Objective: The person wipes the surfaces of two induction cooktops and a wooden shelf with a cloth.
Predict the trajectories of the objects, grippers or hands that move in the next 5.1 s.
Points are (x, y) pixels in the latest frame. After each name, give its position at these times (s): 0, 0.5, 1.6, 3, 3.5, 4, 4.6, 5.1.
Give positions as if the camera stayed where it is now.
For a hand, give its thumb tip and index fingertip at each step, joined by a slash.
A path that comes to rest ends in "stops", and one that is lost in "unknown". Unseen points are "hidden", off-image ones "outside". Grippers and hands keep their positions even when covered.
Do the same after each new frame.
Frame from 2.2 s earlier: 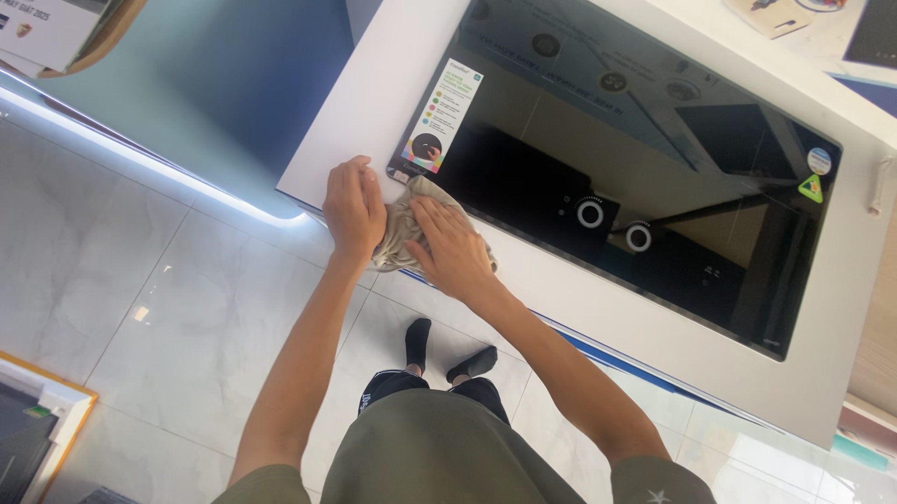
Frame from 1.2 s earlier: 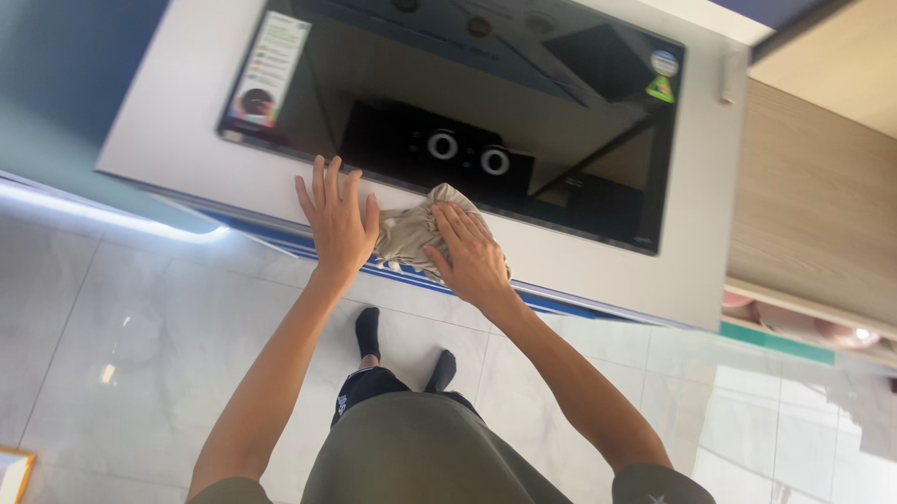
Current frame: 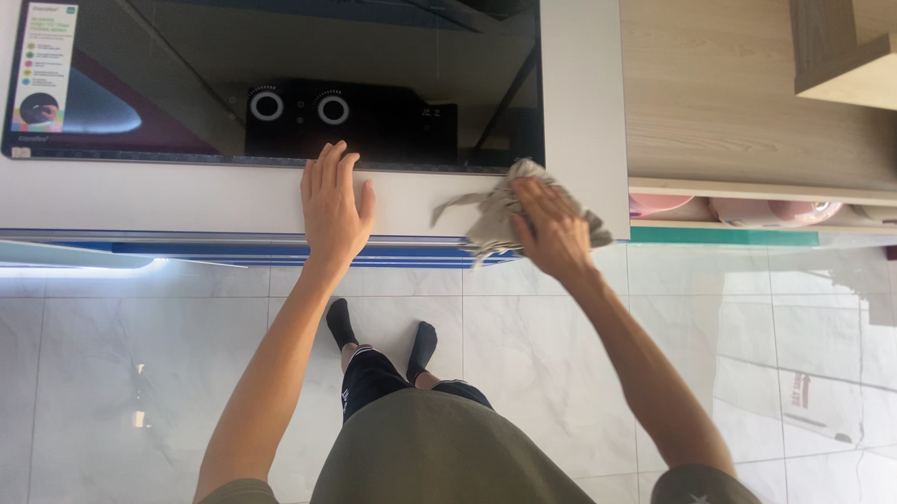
beige cleaning cloth: (526, 214) (493, 212) (544, 176) (561, 188) (533, 87) (526, 106) (523, 78) (522, 40)
left hand: (368, 184)/(354, 157) (379, 179)/(365, 156) (467, 172)/(446, 136) (464, 171)/(448, 133) (480, 128)/(468, 96) (483, 119)/(470, 85) (480, 117)/(467, 80) (479, 117)/(465, 79)
right hand: (510, 216)/(514, 182) (462, 215)/(467, 176) (541, 125)/(563, 91) (541, 177)/(557, 142) (520, 74)/(535, 38) (509, 98)/(519, 61) (503, 72)/(510, 35) (504, 25)/outside

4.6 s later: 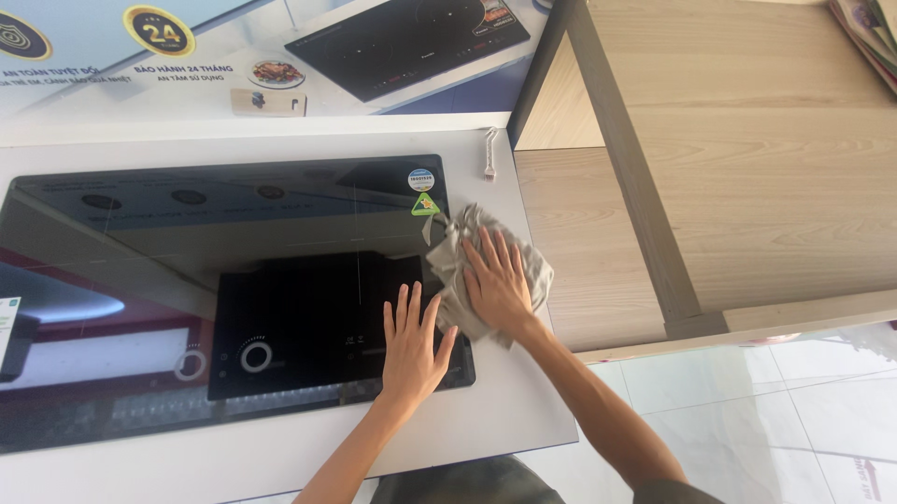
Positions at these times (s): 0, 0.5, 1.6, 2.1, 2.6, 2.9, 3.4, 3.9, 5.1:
beige cleaning cloth: (488, 273) (478, 237) (494, 240) (498, 298) (491, 277) (500, 345) (493, 295) (505, 377) (519, 407)
left hand: (455, 329)/(435, 295) (453, 328)/(433, 294) (451, 326)/(431, 295) (452, 326)/(435, 297) (453, 327)/(437, 299) (450, 325)/(436, 297) (452, 325)/(438, 299) (451, 324)/(437, 300) (442, 338)/(435, 327)
right hand: (467, 272)/(466, 239) (459, 230)/(457, 201) (472, 229)/(471, 198) (479, 290)/(478, 250) (470, 275)/(467, 240) (478, 341)/(477, 299) (473, 293)/(472, 256) (486, 366)/(487, 325) (518, 394)/(514, 375)

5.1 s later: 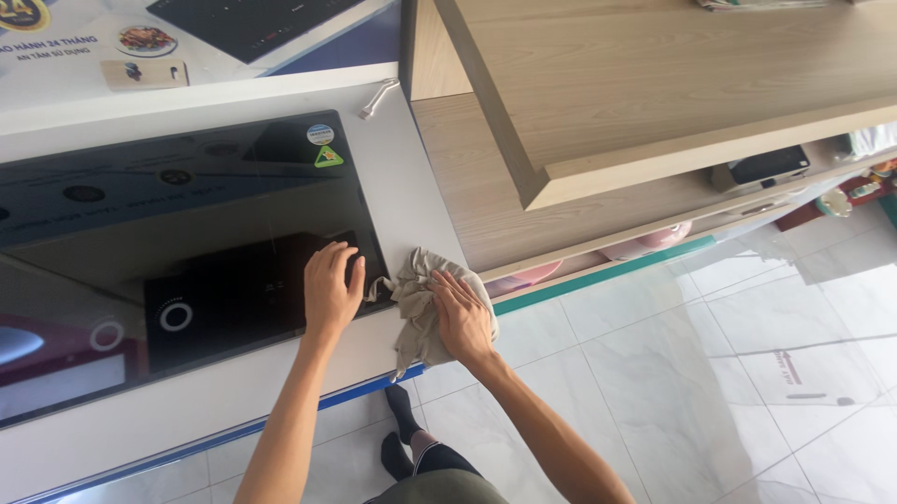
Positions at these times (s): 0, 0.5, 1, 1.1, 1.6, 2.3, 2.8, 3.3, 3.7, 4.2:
beige cleaning cloth: (439, 308) (507, 297) (682, 236) (780, 150) (605, 98) (580, 46) (591, 67) (564, 37) (600, 38) outside
left hand: (361, 259)/(354, 251) (455, 301)/(453, 292) (590, 272)/(587, 264) (593, 249)/(598, 243) (574, 99)/(566, 98) (531, 78)/(523, 43) (548, 67)/(533, 33) (547, 56)/(527, 23) (547, 47)/(525, 34) (561, 46)/outside
right hand: (436, 296)/(431, 282) (536, 290)/(512, 287) (754, 234)/(720, 196) (843, 182)/(832, 134) (596, 134)/(554, 113) (588, 44)/(569, 22) (582, 102)/(553, 61) (548, 75)/(529, 30) (590, 66)/(565, 26) outside

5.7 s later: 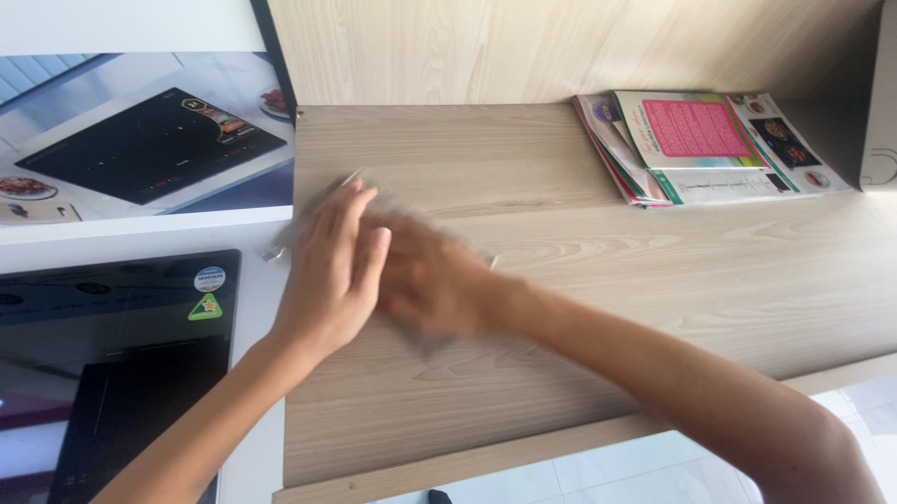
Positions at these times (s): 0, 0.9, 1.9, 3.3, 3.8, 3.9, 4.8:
beige cleaning cloth: (399, 259) (361, 244) (361, 382) (490, 291) (466, 295) (471, 299) (580, 274)
left hand: (381, 232)/(370, 190) (360, 231)/(349, 197) (363, 222)/(339, 196) (404, 262)/(406, 218) (390, 259)/(393, 221) (390, 270)/(396, 226) (471, 291)/(482, 254)
right hand: (386, 303)/(364, 271) (361, 279)/(333, 252) (397, 427)/(328, 416) (475, 352)/(440, 290) (455, 352)/(426, 295) (468, 355)/(437, 300) (545, 306)/(530, 251)

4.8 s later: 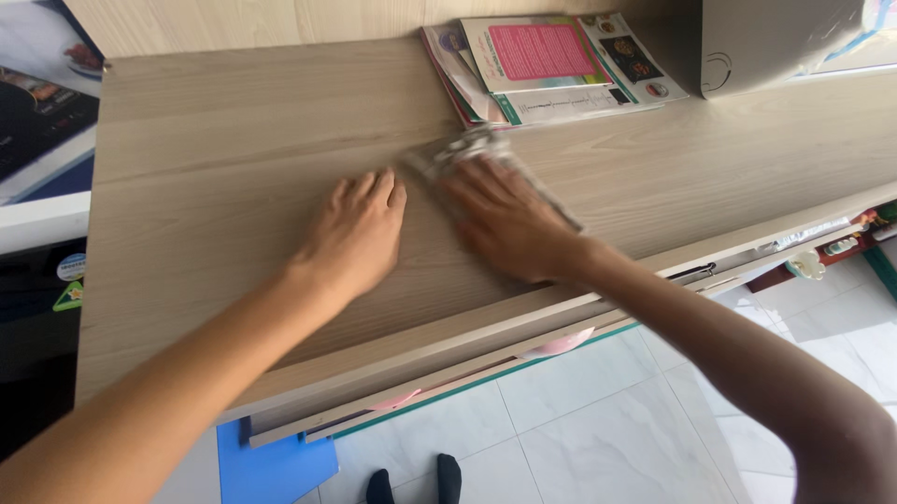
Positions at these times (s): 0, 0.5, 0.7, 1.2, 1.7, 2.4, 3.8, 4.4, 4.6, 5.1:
beige cleaning cloth: (491, 196) (609, 171) (545, 174) (624, 167) (515, 189) (474, 226) (285, 169) (259, 311) (216, 373) (299, 334)
left hand: (382, 219)/(393, 181) (406, 219)/(395, 179) (414, 217)/(401, 184) (429, 198)/(416, 176) (441, 200)/(427, 183) (433, 182)/(428, 172) (280, 208)/(247, 180) (181, 227)/(170, 226) (200, 242)/(202, 247) (256, 245)/(239, 224)
right hand: (457, 230)/(442, 175) (585, 186)/(566, 148) (521, 208)/(501, 162) (604, 196)/(592, 176) (511, 229)/(477, 192) (449, 263)/(415, 228) (272, 202)/(242, 154) (251, 287)/(202, 293) (210, 389)/(175, 395) (307, 356)/(244, 329)

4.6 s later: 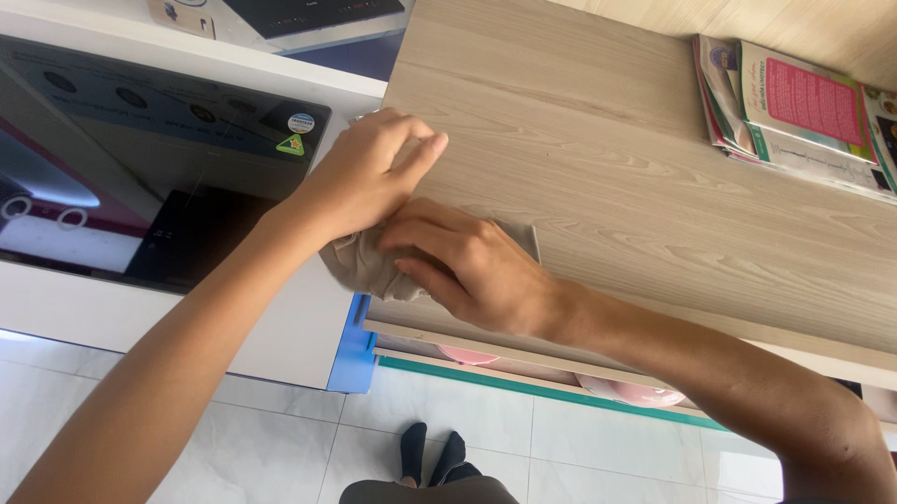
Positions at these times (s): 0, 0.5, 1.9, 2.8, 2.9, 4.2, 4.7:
beige cleaning cloth: (413, 255) (478, 258) (538, 262) (514, 271) (561, 279) (807, 344) (893, 358)
left hand: (439, 142)/(426, 149) (466, 167)/(455, 144) (463, 176)/(449, 157) (441, 167)/(434, 163) (440, 162)/(430, 166) (691, 276)/(673, 262) (682, 265)/(663, 251)
right hand: (402, 266)/(380, 256) (469, 281)/(444, 230) (488, 277)/(498, 234) (465, 272)/(475, 240) (525, 276)/(541, 253) (775, 337)/(778, 328) (857, 359)/(878, 335)

